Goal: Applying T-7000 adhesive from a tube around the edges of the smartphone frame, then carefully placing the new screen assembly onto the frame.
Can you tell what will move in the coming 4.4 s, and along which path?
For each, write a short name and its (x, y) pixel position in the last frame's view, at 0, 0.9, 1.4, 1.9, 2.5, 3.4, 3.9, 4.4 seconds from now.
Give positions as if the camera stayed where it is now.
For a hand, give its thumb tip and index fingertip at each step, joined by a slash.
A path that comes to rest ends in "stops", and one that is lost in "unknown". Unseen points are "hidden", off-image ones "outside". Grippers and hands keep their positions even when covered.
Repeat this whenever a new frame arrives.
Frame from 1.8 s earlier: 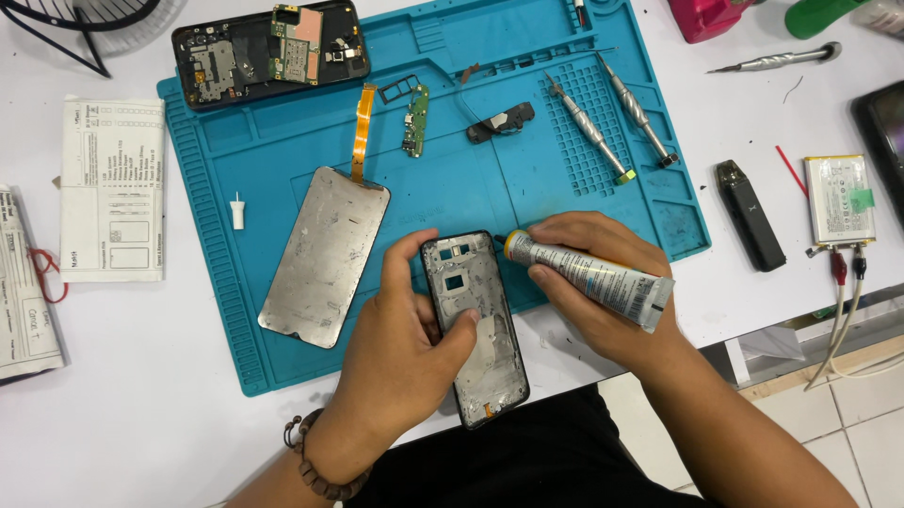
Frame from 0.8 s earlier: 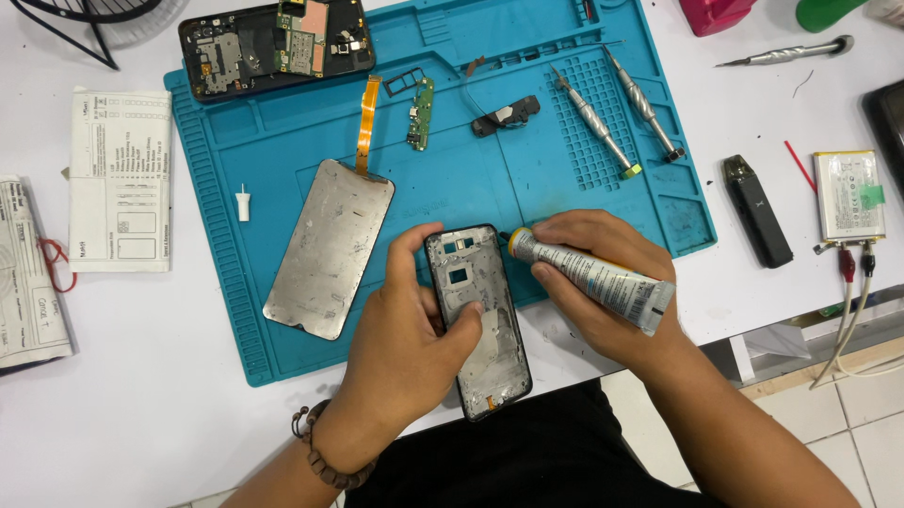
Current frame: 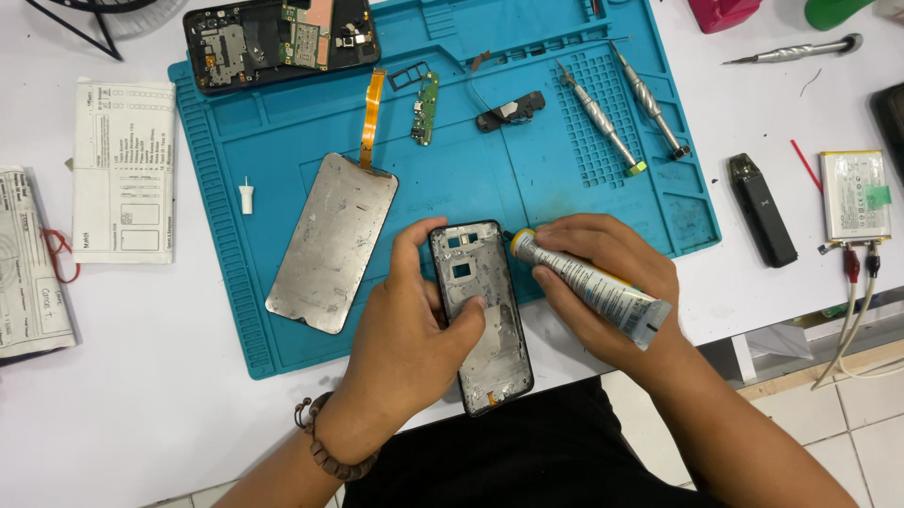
T-7000 adhesive tube: (589, 285) (593, 322) (595, 338) (601, 359) (605, 389) (691, 396) (629, 291) (619, 290)
smartphone frame with black rim: (482, 317) (481, 319) (480, 319) (480, 319) (481, 319) (479, 304) (473, 229) (469, 230)
left hand: (482, 302)/(444, 224) (481, 303)/(446, 224) (479, 303)/(447, 226) (479, 304)/(445, 226) (480, 303)/(444, 225) (474, 289)/(435, 208) (473, 215)/(428, 140) (479, 219)/(425, 145)
right hand: (537, 267)/(540, 242) (541, 299)/(543, 276) (546, 317)/(545, 291) (549, 336)/(551, 309) (558, 364)/(556, 338) (627, 376)/(639, 336) (558, 277)/(573, 244) (547, 280)/(561, 243)

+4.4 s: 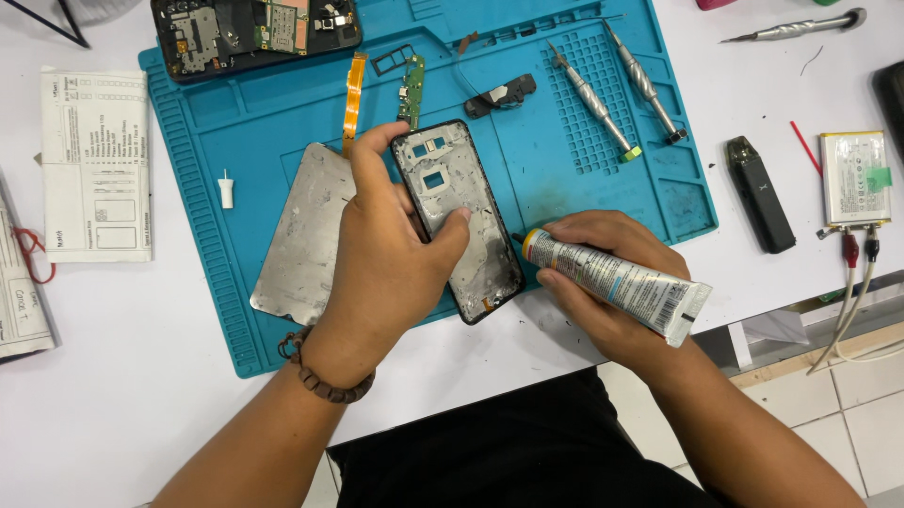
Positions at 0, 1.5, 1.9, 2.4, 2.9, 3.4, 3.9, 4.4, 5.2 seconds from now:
T-7000 adhesive tube: (613, 281) (612, 329) (618, 349) (619, 364) (679, 287) (631, 277) (624, 276) (632, 276) (645, 275)
right hand: (539, 271)/(554, 233) (548, 302)/(555, 281) (555, 320)/(560, 300) (560, 328)/(562, 310) (618, 294)/(616, 264) (568, 294)/(611, 245) (564, 292)/(604, 250) (577, 285)/(616, 252) (589, 275)/(629, 250)

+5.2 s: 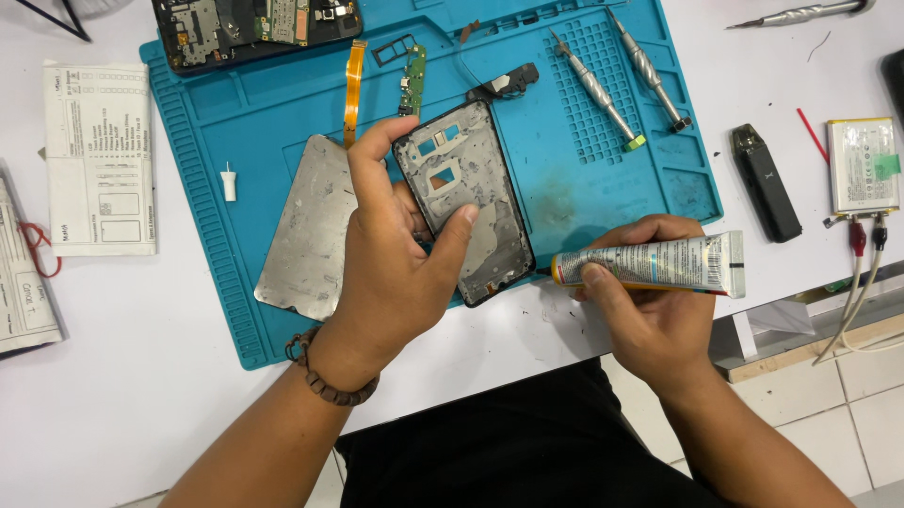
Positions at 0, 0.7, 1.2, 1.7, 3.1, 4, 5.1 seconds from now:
T-7000 adhesive tube: (647, 265) (753, 230) (754, 232) (786, 221) (482, 142) (473, 150) (483, 146)
smartphone frame with black rim: (465, 202) (492, 228) stops
small white tube cap: (229, 185) (229, 185) (229, 185) hidden (312, 152) (303, 171) (393, 158)
left hand: (466, 208)/(417, 132) (478, 220)/(532, 98) (484, 235)/(576, 104) (287, 167)/(297, 114) (315, 145)/(355, 143) (343, 162)/(369, 155) (367, 189)/(354, 160)
right hand: (591, 266)/(631, 240) (725, 233)/(738, 206) (703, 241)/(710, 205) (732, 236)/(747, 189) (452, 189)/(418, 127) (454, 198)/(420, 129) (454, 190)/(428, 107)

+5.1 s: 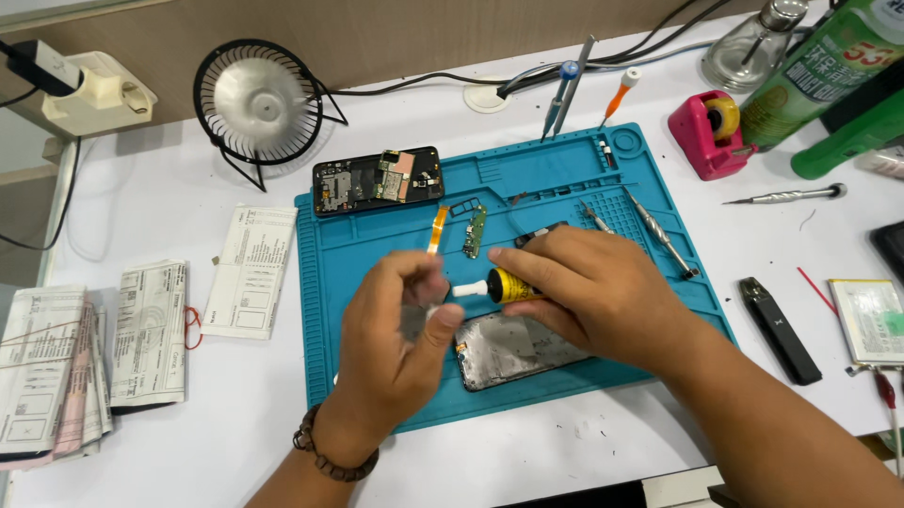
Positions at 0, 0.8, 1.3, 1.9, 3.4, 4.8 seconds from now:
T-7000 adhesive tube: (530, 288) (534, 299) (533, 312) (531, 322) (652, 218) (652, 218)
screen assembly with orange flex cable: (406, 338) (406, 338) hidden hidden (402, 292) (725, 151)
small white tube cap: (470, 289) (475, 292) (474, 306) (472, 319) (573, 171) (573, 171)
left hand: (455, 309)/(444, 289) (474, 326)/(463, 278) (473, 309)/(472, 309) (470, 321)/(462, 323) (388, 275)/(361, 185) (477, 408)/(491, 291)
right hand: (508, 313)/(495, 258) (513, 319)/(489, 270) (505, 330)/(482, 286) (504, 334)/(478, 288) (503, 284)/(517, 250) (749, 177)/(713, 91)

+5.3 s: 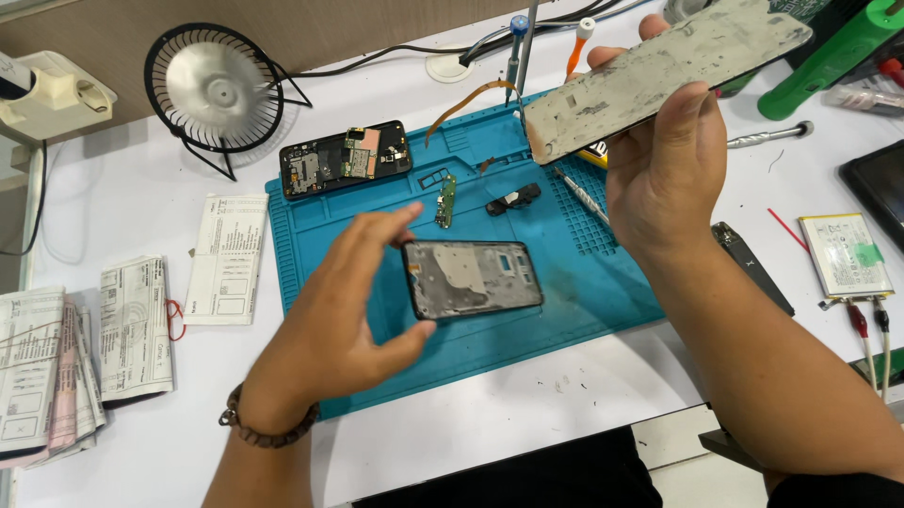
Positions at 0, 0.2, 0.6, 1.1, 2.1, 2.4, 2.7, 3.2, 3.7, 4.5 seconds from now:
smartphone frame with black rim: (473, 278) (436, 256) (452, 250) (375, 227) (331, 215) (331, 213) (353, 219) (407, 234) (421, 236) (429, 239)
screen assembly with orange flex cable: (664, 78) (654, 83) (650, 87) (636, 93) (598, 123) (595, 125) (576, 130) (502, 185) (486, 202) (467, 213)
left hand: (431, 323)/(422, 212) (402, 289)/(370, 178) (450, 289)/(408, 188) (340, 262)/(300, 156) (294, 250)/(239, 148) (295, 250)/(239, 149) (325, 257)/(263, 151) (396, 264)/(339, 164) (414, 268)/(369, 175) (431, 274)/(387, 183)
right hand: (697, 95)/(651, 26) (687, 97)/(640, 31) (685, 98)/(633, 31) (686, 96)/(620, 38) (615, 164)/(575, 64) (612, 169)/(573, 66) (583, 182)/(557, 76) (496, 237)/(486, 137) (477, 262)/(474, 159) (465, 283)/(461, 172)

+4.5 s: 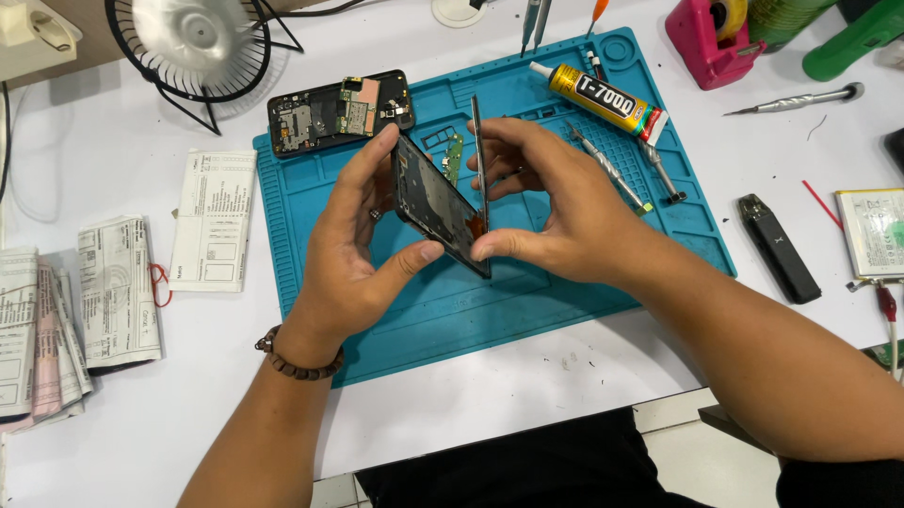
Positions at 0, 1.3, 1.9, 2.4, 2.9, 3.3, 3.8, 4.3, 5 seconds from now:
smartphone frame with black rim: (436, 206) (426, 198) (425, 198) (424, 200) (423, 202) (422, 202) (425, 203) (437, 219) (439, 232)
screen assembly with orange flex cable: (480, 176) (454, 195) (453, 198) (455, 201) (455, 204) (451, 207) (449, 208) (443, 219) (442, 231)
left hand: (438, 245)/(389, 139) (448, 249)/(399, 138) (450, 251)/(404, 140) (450, 256)/(407, 143) (451, 258)/(410, 147) (451, 257)/(411, 148) (452, 257)/(412, 148) (435, 241)/(412, 185) (387, 218)/(414, 206)
right hand: (476, 257)/(474, 128) (462, 272)/(457, 144) (459, 278)/(451, 147) (457, 280)/(448, 149) (458, 285)/(447, 153) (457, 286)/(445, 154) (456, 287)/(441, 157) (436, 277)/(446, 162) (469, 212)/(457, 213)

